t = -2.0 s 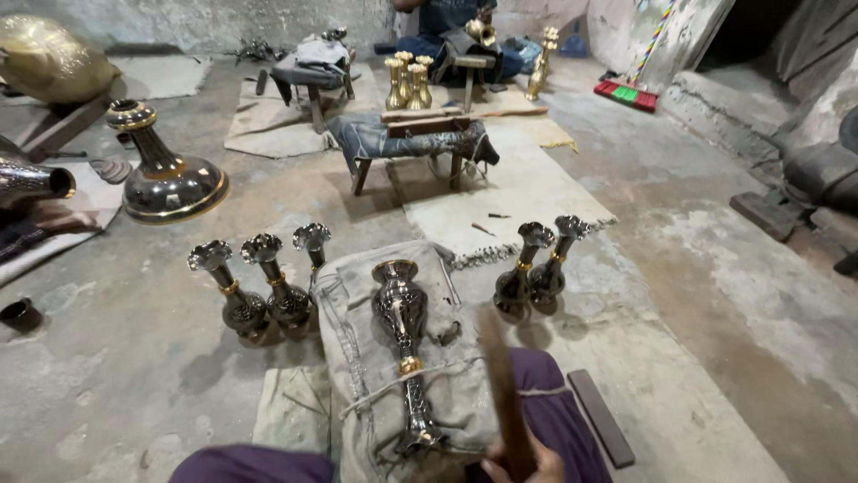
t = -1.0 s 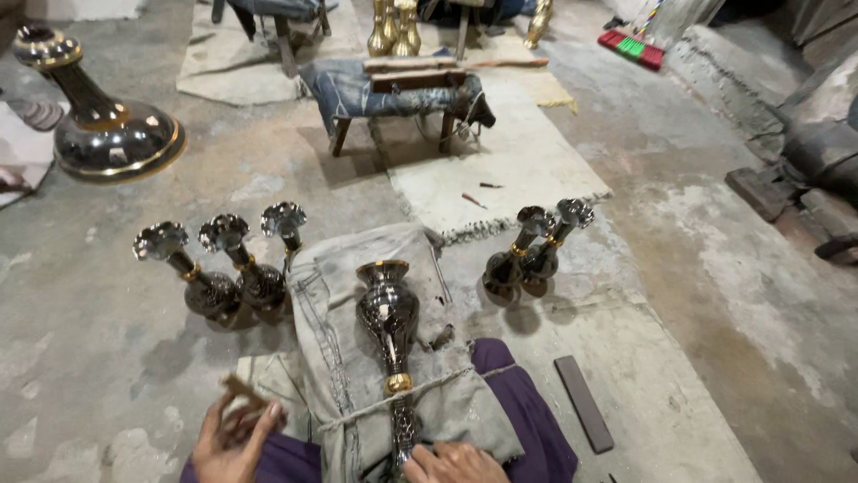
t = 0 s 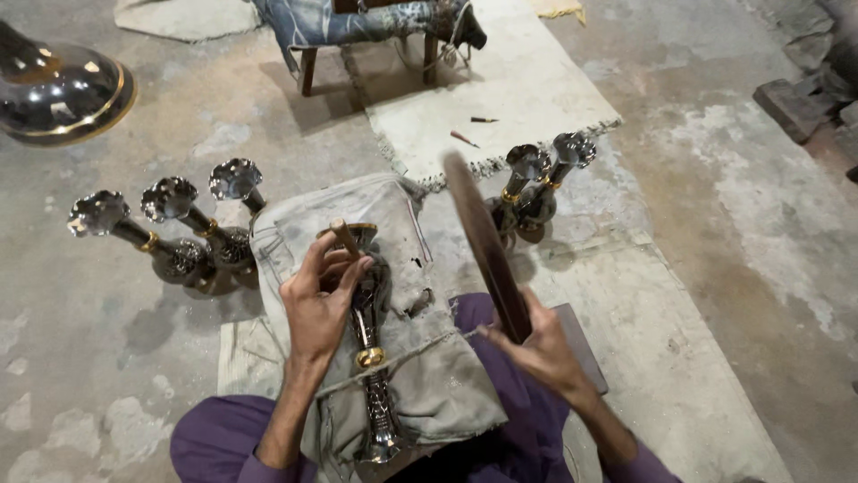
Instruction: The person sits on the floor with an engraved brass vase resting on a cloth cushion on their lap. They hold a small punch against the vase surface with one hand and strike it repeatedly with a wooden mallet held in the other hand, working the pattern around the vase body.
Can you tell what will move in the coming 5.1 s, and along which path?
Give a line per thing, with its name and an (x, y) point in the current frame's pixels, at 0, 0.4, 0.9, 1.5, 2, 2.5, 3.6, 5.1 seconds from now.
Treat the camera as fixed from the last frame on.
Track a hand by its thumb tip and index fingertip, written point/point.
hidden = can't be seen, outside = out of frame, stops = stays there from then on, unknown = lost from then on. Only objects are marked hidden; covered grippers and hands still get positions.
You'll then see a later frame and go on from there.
long wooden mallet stick: (488, 248) (440, 230) (429, 250) (441, 180) (495, 221) (479, 259) (501, 202) (448, 192)
small engraving punch: (349, 241) (357, 256) (367, 248) (379, 238) (408, 243) (422, 254) (387, 233) (381, 250)
left hand: (364, 261)/(342, 229) (371, 270)/(348, 239) (370, 279)/(354, 248) (376, 265)/(373, 230) (397, 267)/(406, 233) (400, 272)/(422, 244) (379, 264)/(380, 224) (374, 273)/(371, 240)
right hand: (477, 333)/(487, 308) (488, 282)/(493, 233) (490, 251)/(448, 229) (486, 241)/(490, 180) (505, 289)/(513, 226) (501, 326)/(508, 267) (518, 276)/(523, 214) (497, 264)/(490, 197)

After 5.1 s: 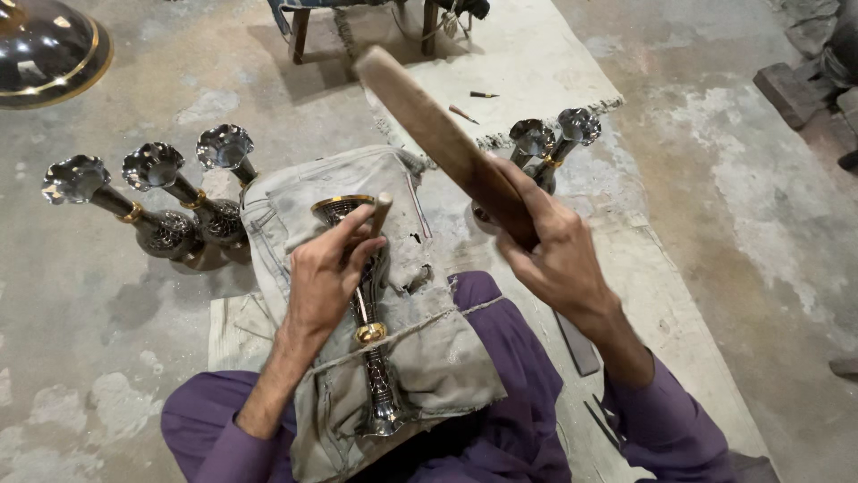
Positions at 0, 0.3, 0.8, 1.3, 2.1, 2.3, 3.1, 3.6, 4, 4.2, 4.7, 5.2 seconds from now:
long wooden mallet stick: (453, 153) (477, 190) (475, 226) (539, 243) (483, 243) (456, 277) (506, 193) (497, 164) (462, 176) (454, 197) (443, 204) (456, 152)
small engraving punch: (379, 217) (399, 212) (415, 225) (421, 233) (384, 201) (400, 209) (407, 212) (393, 208) (385, 203) (381, 216) (366, 228) (367, 225)
left hand: (373, 242)/(369, 207) (386, 241)/(389, 203) (398, 248)/(413, 212) (402, 253)/(420, 219) (377, 230)/(382, 190) (384, 238)/(399, 197) (392, 240)/(402, 201) (383, 237)/(388, 197) (380, 233)/(379, 195) (377, 235)/(379, 201) (371, 242)/(357, 207) (372, 247)/(361, 212)
right hand: (502, 231)/(499, 158) (498, 243)/(497, 196) (513, 285)/(509, 227) (510, 297)/(526, 267) (492, 306)/(508, 250) (488, 322)/(479, 268) (528, 259)/(530, 196) (515, 242)/(523, 173) (525, 218)/(501, 166) (509, 224)/(485, 180) (482, 219)/(461, 178) (500, 207)/(497, 151)

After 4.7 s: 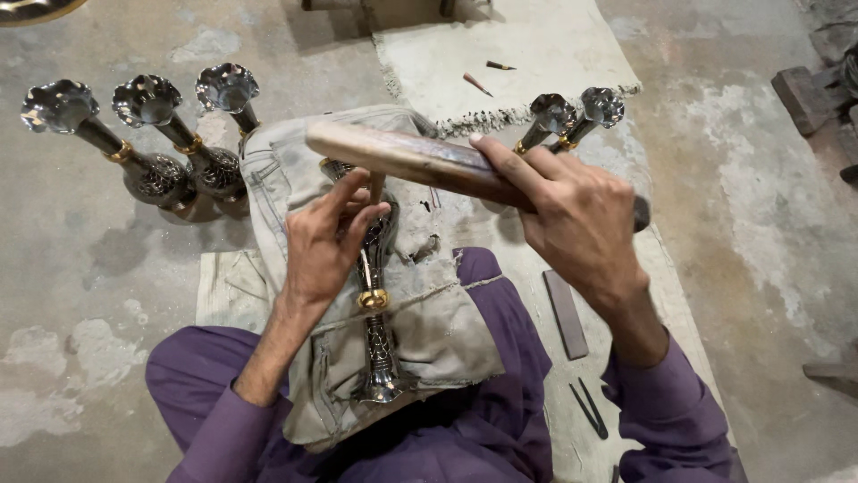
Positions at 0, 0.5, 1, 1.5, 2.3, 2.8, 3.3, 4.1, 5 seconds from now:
long wooden mallet stick: (463, 170) (483, 115) (543, 147) (563, 196) (476, 240) (485, 182) (471, 174) (462, 164) (482, 156)
small engraving punch: (377, 189) (378, 186) (411, 188) (430, 209) (418, 180) (414, 178) (404, 187) (371, 183) (397, 196)
left hand: (380, 205)/(369, 166) (381, 210)/(373, 172) (399, 216)/(406, 176) (411, 230)/(437, 193) (396, 210)/(418, 164) (399, 207)/(411, 161) (392, 206)/(401, 175) (373, 208)/(364, 174) (387, 224)/(386, 184)
right hand: (500, 191)/(487, 144) (523, 179)/(529, 118) (518, 223)/(530, 193) (509, 255)/(530, 214) (495, 281)/(498, 233) (529, 224)/(526, 174) (520, 203)/(507, 158) (481, 187)/(468, 132) (515, 184)/(516, 141)

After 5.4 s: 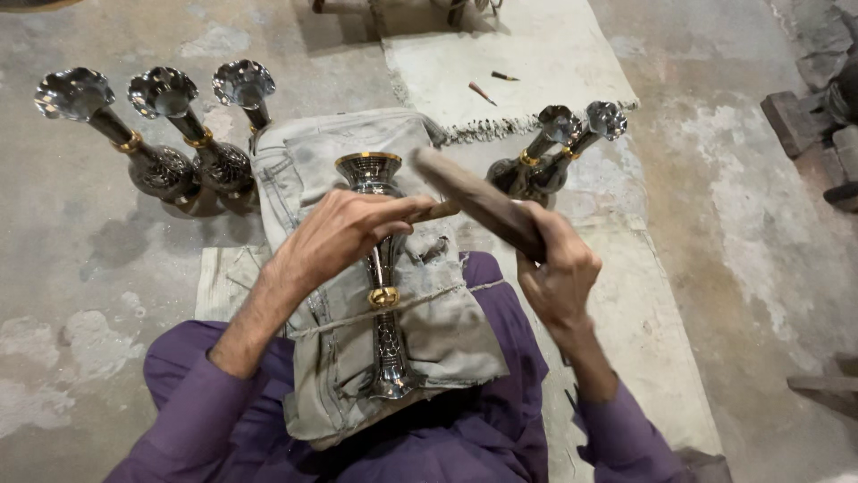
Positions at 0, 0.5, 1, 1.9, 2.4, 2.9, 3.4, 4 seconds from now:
long wooden mallet stick: (483, 204) (501, 232) (473, 245) (495, 188) (485, 174) (483, 161) (521, 131) (464, 182)
small engraving punch: (429, 213) (436, 217) (429, 190) (430, 196) (424, 192) (422, 188) (400, 185) (370, 205)
left hand: (406, 232)/(428, 207) (411, 222)/(449, 214) (407, 217)/(432, 179) (407, 224)/(427, 188) (402, 215)/(419, 179) (403, 214)/(417, 173) (391, 210)/(388, 170) (374, 215)/(364, 191)
right hand: (526, 240)/(525, 210) (514, 283)/(524, 245) (501, 295)/(498, 239) (539, 241)/(541, 194) (532, 225)/(532, 176) (530, 211)/(528, 166) (535, 195)/(548, 141) (491, 191)/(466, 148)

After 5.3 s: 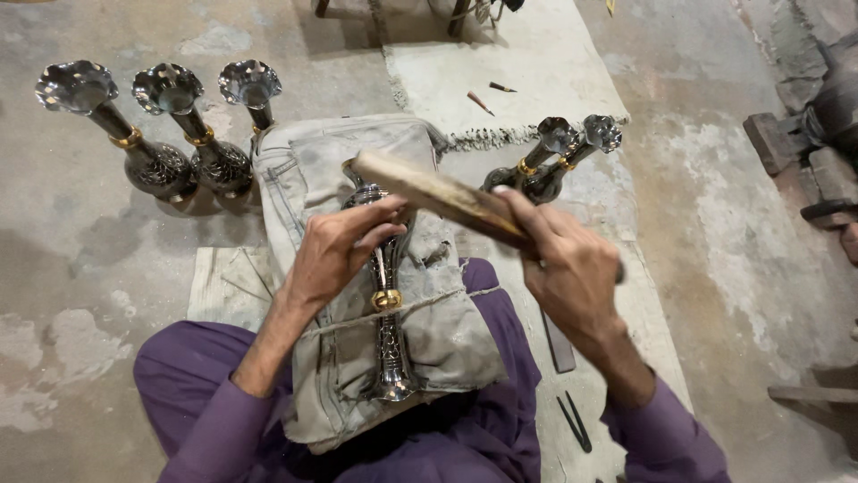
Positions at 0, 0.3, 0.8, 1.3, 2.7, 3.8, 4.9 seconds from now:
long wooden mallet stick: (469, 208) (479, 210) (508, 243) (483, 229) (524, 169) (481, 199) (401, 199)
small engraving punch: (404, 215) (428, 221) (431, 219) (432, 205) (425, 207) (398, 213) hidden
left hand: (398, 233)/(401, 200) (407, 239)/(432, 215) (408, 230)/(441, 214) (414, 231)/(438, 192) (406, 229)/(416, 192) (395, 233)/(395, 196) (381, 236)/(358, 217)
right hand: (518, 234)/(509, 197) (529, 251)/(532, 224) (521, 277)/(537, 244) (517, 287)/(517, 234) (540, 236)/(555, 192) (533, 218)/(513, 180) (456, 193)/(418, 151)

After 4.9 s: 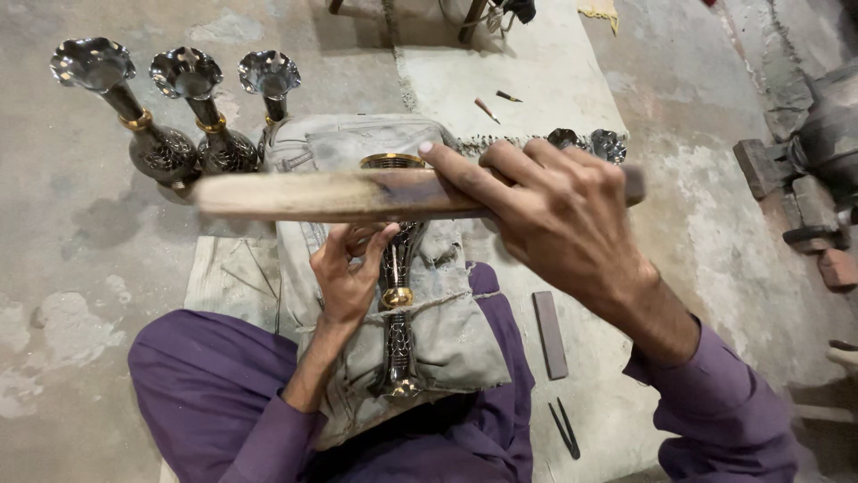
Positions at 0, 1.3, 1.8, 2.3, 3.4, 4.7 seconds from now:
long wooden mallet stick: (418, 193) (474, 201) (486, 219) (499, 254) (507, 190) (497, 201)
small engraving punch: hidden (405, 221) (444, 230) (443, 245) (411, 213) (384, 219)
left hand: (389, 231)/(368, 211) (402, 235)/(400, 209) (411, 240)/(442, 220) (401, 232)/(441, 238) (396, 232)/(403, 201) (386, 230)/(384, 205)
right hand: (471, 191)/(441, 146) (521, 211)/(507, 183) (527, 255)/(535, 234) (518, 278)/(528, 258) (542, 234)/(550, 183) (539, 207)/(508, 174)

